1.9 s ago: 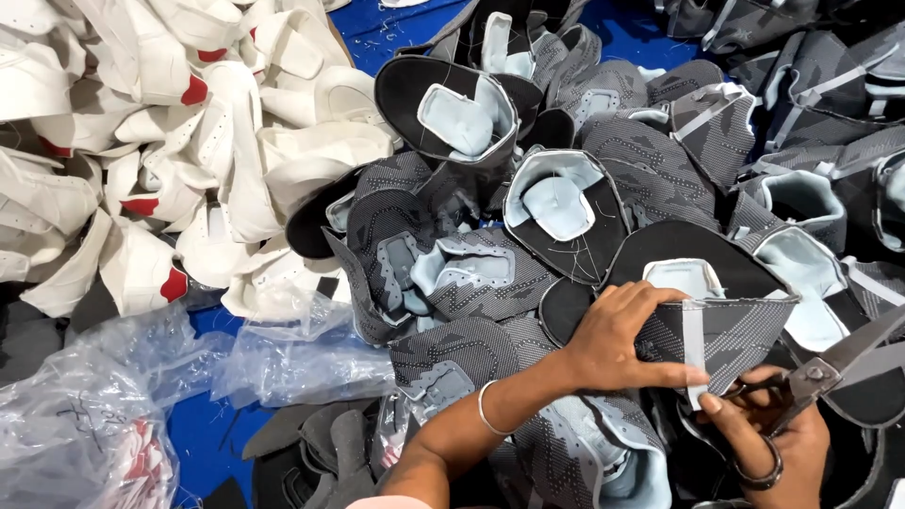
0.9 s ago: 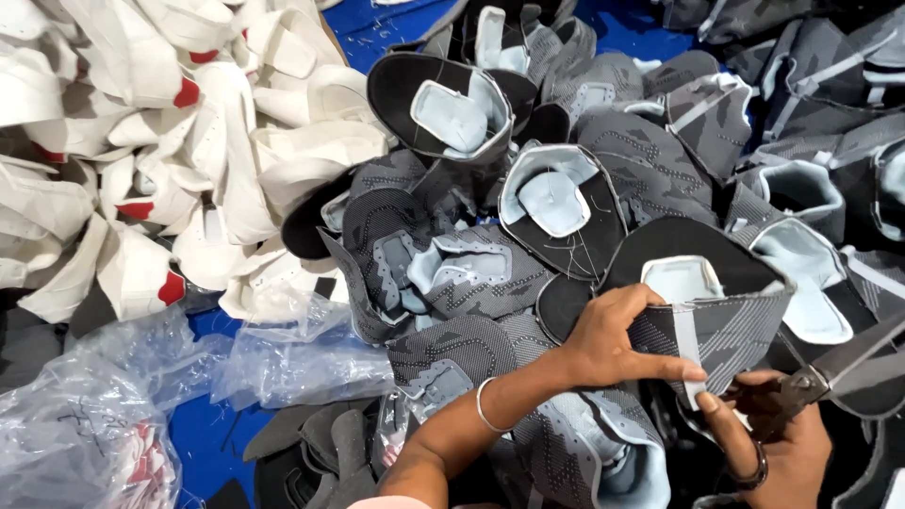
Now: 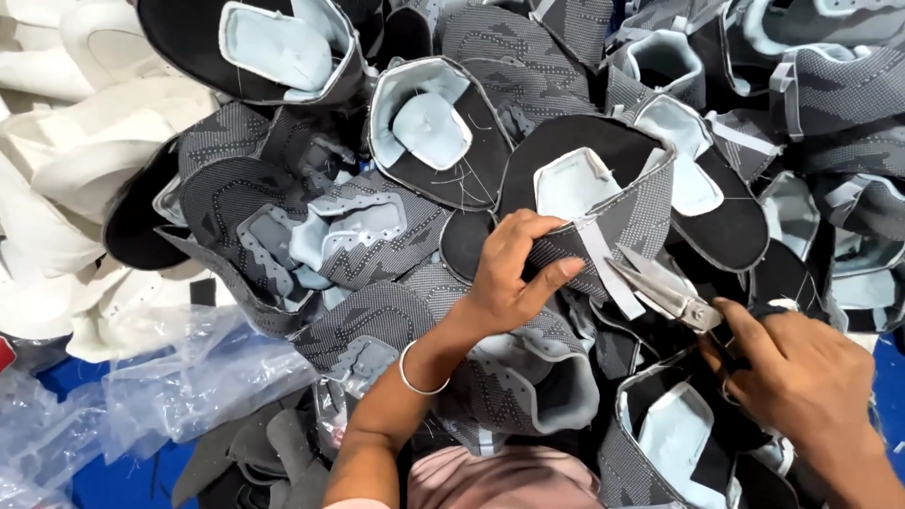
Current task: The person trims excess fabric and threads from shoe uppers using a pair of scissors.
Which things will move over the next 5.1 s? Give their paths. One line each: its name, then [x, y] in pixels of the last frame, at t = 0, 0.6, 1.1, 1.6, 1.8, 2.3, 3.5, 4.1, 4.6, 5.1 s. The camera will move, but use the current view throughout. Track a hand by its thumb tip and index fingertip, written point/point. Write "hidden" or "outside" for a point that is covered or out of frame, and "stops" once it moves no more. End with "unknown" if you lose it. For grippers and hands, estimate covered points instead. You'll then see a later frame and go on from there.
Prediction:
metal scissors: [693, 311] [687, 302] [682, 307] [726, 291] [657, 269] [656, 279] [611, 280] [702, 263] [817, 244] [676, 307]
grey knit shoe upper with heel strap: [587, 205] [591, 208] [595, 213] [582, 231] [565, 240] [522, 215] [522, 203] [546, 198] [652, 191] [589, 195]
left hand: [578, 263]/[562, 226] [582, 273]/[571, 238] [587, 276]/[575, 242] [590, 318]/[599, 298] [577, 257]/[563, 228] [531, 272]/[509, 266] [504, 242]/[503, 220] [540, 268]/[535, 241] [594, 331]/[612, 306] [582, 309]/[567, 257]
right hand: [708, 340]/[723, 303] [704, 326]/[711, 286] [696, 329]/[708, 293] [650, 315]/[696, 260] [604, 307]/[628, 265] [599, 307]/[632, 266] [599, 311]/[628, 282] [646, 294]/[670, 277] [706, 296]/[730, 252] [645, 330]/[692, 298]

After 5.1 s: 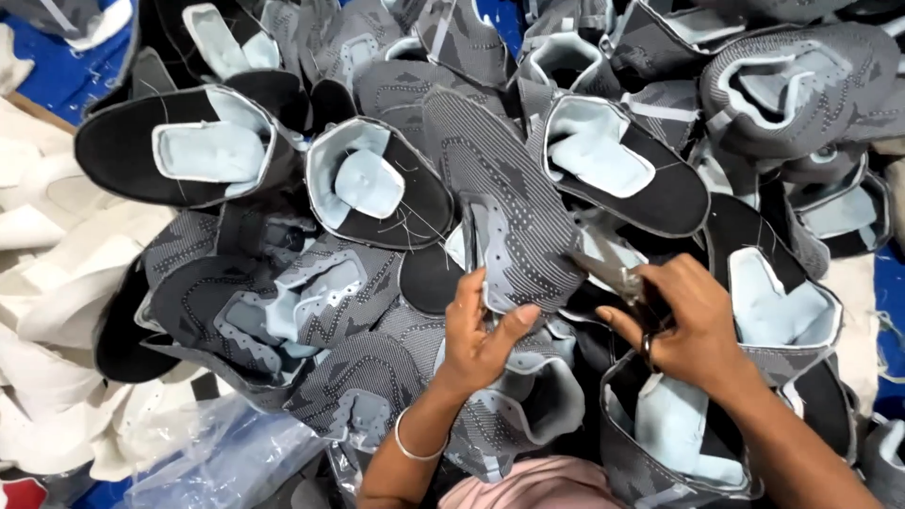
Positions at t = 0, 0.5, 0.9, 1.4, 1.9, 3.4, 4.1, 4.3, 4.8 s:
metal scissors: [625, 284] [612, 302] [601, 308] [613, 294] [710, 222] [574, 257] [590, 243] [589, 218] [575, 211]
grey knit shoe upper with heel strap: [506, 205] [490, 206] [497, 208] [500, 210] [522, 203] [428, 318] [428, 274] [500, 255] [475, 270]
left hand: [530, 312]/[507, 267] [523, 299]/[498, 272] [526, 299]/[503, 268] [527, 303]/[507, 273] [532, 306]/[515, 275] [505, 289]/[500, 253] [461, 323]/[456, 293] [423, 311]/[415, 282] [463, 275]/[450, 237]
right hand: [604, 314]/[635, 272] [591, 355]/[608, 310] [576, 351]/[600, 310] [580, 337]/[608, 295] [645, 277]/[659, 239] [570, 290]/[586, 245] [573, 275]/[597, 252] [591, 258]/[609, 227] [578, 242]/[591, 213]

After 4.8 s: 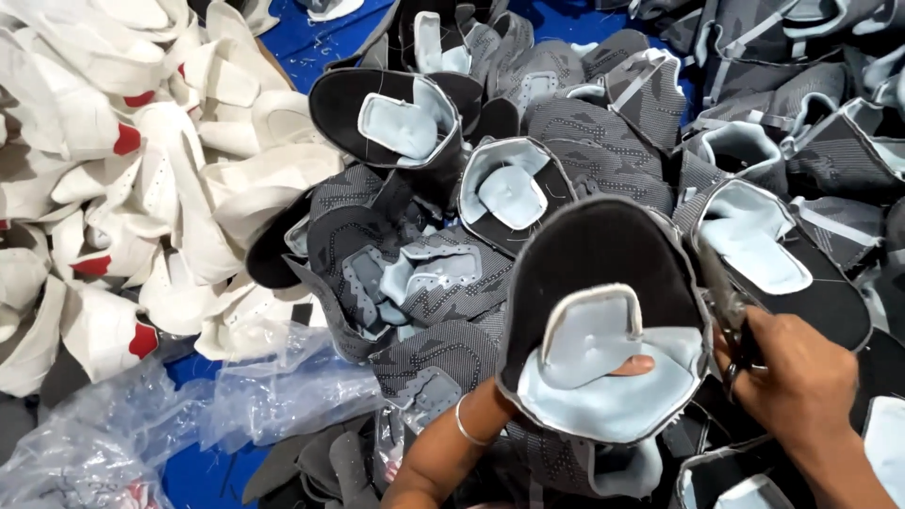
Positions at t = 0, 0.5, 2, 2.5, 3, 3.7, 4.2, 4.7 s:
metal scissors: [730, 308] [883, 286] [815, 265] [782, 267] [775, 273] [794, 269] [799, 266] [793, 285]
grey knit shoe upper with heel strap: [605, 322] [745, 234] [712, 234] [661, 252] [650, 270] hidden hidden hidden
grey patterned shoe upper: [600, 150] [600, 150] [600, 150] [600, 150] [600, 150] [600, 150] [609, 97] [737, 174]
black-lined shoe upper with pale blue tongue: [619, 328] [619, 328] [619, 328] [619, 328] [619, 328] [619, 328] [623, 241] [661, 258]
left hand: [593, 322]/[593, 284] [618, 290]/[607, 227] [594, 297]/[609, 222] [598, 266]/[598, 217] [633, 230]/[632, 194] [621, 192]/[620, 156] [566, 140]/[570, 121] [650, 179]/[661, 157]
right hand: [721, 339]/[748, 316] [819, 328]/[807, 287] [791, 307]/[774, 311] [739, 305]/[731, 283] [739, 296]/[720, 280] [747, 296]/[736, 284] [746, 295]/[736, 282] [743, 306]/[732, 290]

